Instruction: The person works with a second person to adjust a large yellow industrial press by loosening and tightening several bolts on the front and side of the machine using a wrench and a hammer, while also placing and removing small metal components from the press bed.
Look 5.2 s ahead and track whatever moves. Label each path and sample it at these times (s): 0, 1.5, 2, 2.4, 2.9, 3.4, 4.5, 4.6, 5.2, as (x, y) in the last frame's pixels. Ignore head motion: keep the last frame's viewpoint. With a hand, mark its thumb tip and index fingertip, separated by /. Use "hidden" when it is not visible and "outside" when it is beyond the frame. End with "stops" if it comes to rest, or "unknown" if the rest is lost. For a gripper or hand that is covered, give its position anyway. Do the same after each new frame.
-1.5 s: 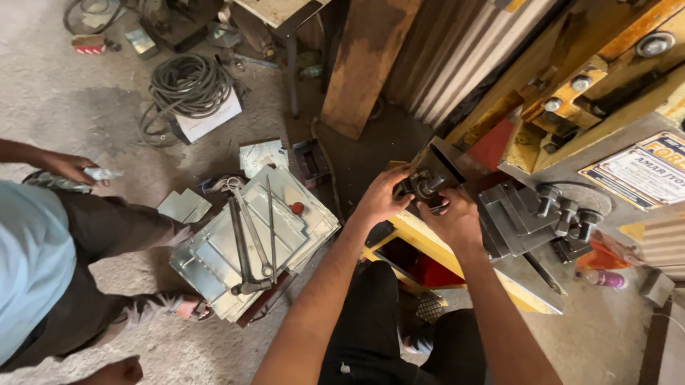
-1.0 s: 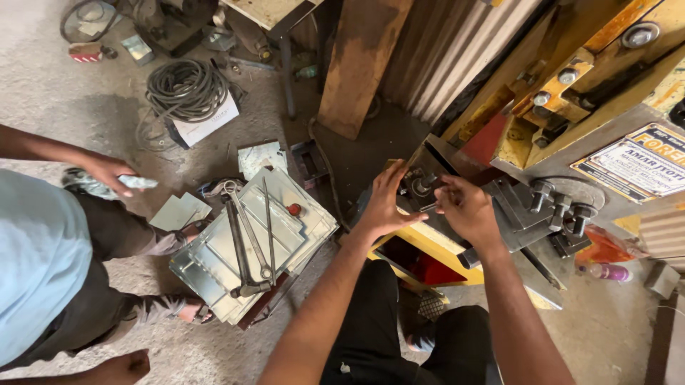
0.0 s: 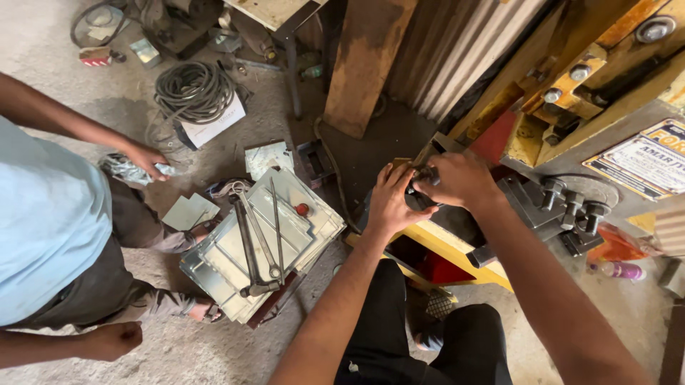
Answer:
right hand: (423, 185)/(435, 171) (437, 187)/(430, 176) (430, 181)/(434, 180) (440, 192)/(440, 187) (439, 194)/(440, 182) (435, 186)/(440, 185) (430, 187)/(436, 179) (433, 193)/(438, 178) (440, 198)/(438, 188)

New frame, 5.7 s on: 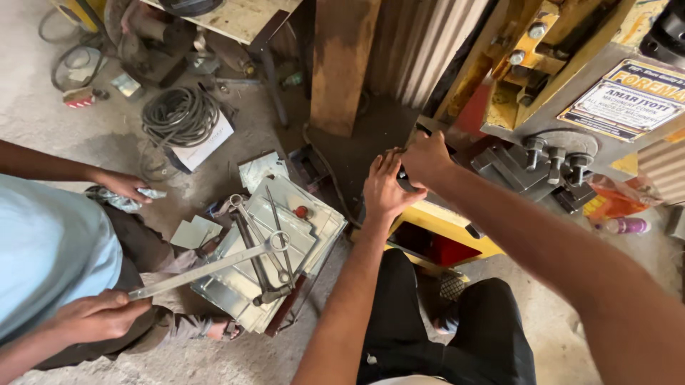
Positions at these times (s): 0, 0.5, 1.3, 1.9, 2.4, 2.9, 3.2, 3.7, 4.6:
left hand: (423, 183)/(401, 145) (420, 185)/(399, 147) (393, 228)/(365, 196) (351, 212)/(348, 197) (382, 159)/(376, 149) (375, 188)/(362, 169) (389, 177)/(383, 144) (392, 175)/(383, 140) (342, 265)/(341, 252)
right hand: (419, 169)/(417, 159) (422, 176)/(424, 165) (400, 220)/(403, 196) (411, 266)/(397, 266) (447, 279)/(430, 276) (438, 275)/(420, 273) (462, 284)/(443, 280) (458, 284)/(443, 278) (380, 276)/(380, 266)

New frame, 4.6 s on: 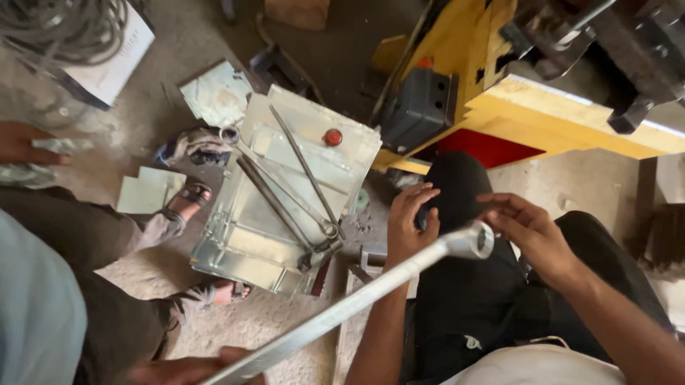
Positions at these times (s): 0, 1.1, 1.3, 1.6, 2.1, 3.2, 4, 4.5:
long silver double-ended ring wrench: (332, 315) (332, 315) (332, 315) (443, 281) outside outside outside outside
left hand: (436, 209)/(435, 191) (460, 228)/(446, 202) (428, 283)/(402, 237) (427, 253)/(429, 250) outside (512, 65)/(507, 40) (507, 67)/(502, 47) (511, 65)/(504, 46)
right hand: (493, 215)/(481, 200) (592, 200)/(569, 186) (586, 201)/(561, 190) (619, 216)/(592, 204) (654, 267)/(638, 249) outside outside outside

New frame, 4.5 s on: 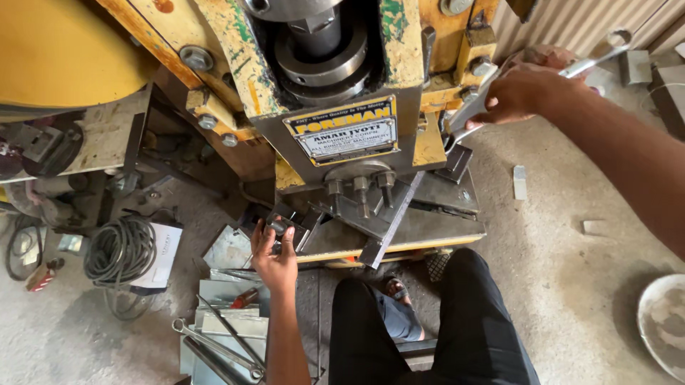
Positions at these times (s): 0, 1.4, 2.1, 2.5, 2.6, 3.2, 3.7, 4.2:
long silver double-ended ring wrench: (535, 91) (619, 172) (615, 135) (539, 85) (530, 86) (507, 76) (499, 81) (488, 73)
left hand: (291, 230)/(279, 222) (441, 236)/(427, 218) (450, 151)/(430, 143) (449, 149)/(428, 148) (448, 151)/(428, 150) (454, 154)/(432, 151) (463, 167)/(433, 163) (461, 163)/(426, 149)
right hand: (471, 127)/(484, 113) outside/(676, 146) (646, 98)/(620, 110) (566, 46)/(545, 63) (559, 42)/(539, 60) (521, 48)/(515, 57) (505, 55)/(506, 58) (489, 48)/(490, 50)

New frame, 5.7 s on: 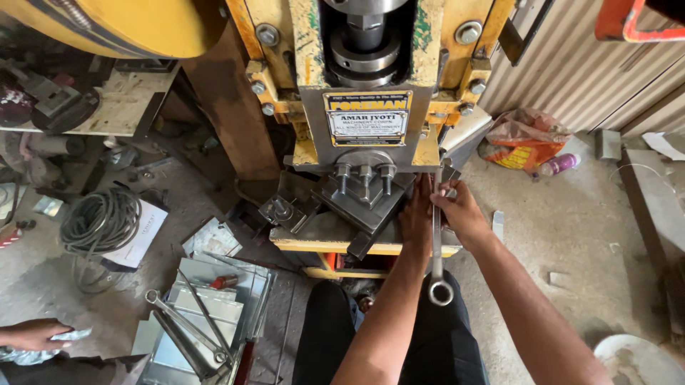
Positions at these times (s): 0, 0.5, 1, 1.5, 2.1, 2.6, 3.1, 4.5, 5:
long silver double-ended ring wrench: (437, 230) (497, 186) (516, 128) (460, 132) (517, 132) (498, 206) (547, 160) (535, 185) (497, 230)
left hand: (436, 201)/(422, 170) (445, 193)/(423, 171) (445, 192)/(424, 176) (446, 189)/(425, 173) (445, 188)/(424, 174) (447, 193)/(424, 173) (449, 193)/(427, 171) (453, 194)/(429, 174) (431, 276)/(428, 249)
right hand: (436, 194)/(440, 188) (482, 164)/(483, 184) (461, 145)/(480, 142) (455, 140)/(467, 127) (461, 149)/(469, 139) (463, 177)/(466, 181) (488, 148)/(495, 152) (537, 191)/(557, 199) (495, 236)/(492, 243)

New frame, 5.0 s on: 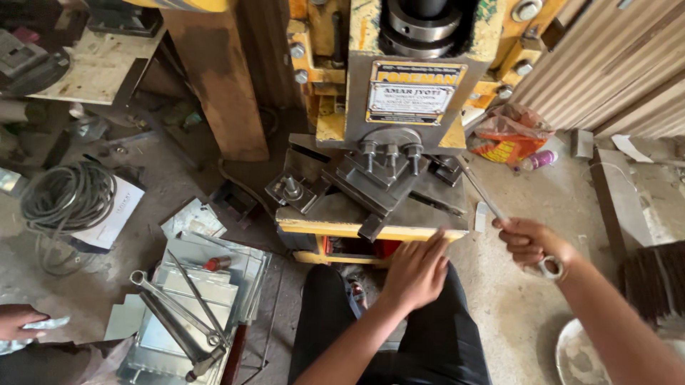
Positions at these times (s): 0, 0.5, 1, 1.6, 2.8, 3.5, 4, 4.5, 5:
long silver double-ended ring wrench: (503, 217) (452, 212) (514, 208) (399, 186) (291, 265) (206, 184) (229, 162) (323, 283) (509, 207)
steel hex nut on clamp bolt: (292, 191) (292, 191) (292, 191) (292, 191) (291, 204) (276, 213) (287, 190) (298, 198) (298, 198)
left hand: (440, 259)/(439, 233) (367, 298)/(366, 281) (320, 334)/(320, 319) (315, 303)/(312, 288) (269, 362)/(247, 332) (120, 130)/(110, 123) (210, 155)/(233, 151) (324, 294)/(326, 299) (471, 211)/(470, 187)
right hand: (501, 223)/(498, 230) (454, 200)/(445, 207) (509, 227)/(495, 240) (388, 186)/(391, 178) (278, 279)/(280, 272) (396, 272)/(391, 277) (422, 281)/(415, 281) (441, 308)/(447, 291) (487, 201)/(492, 205)

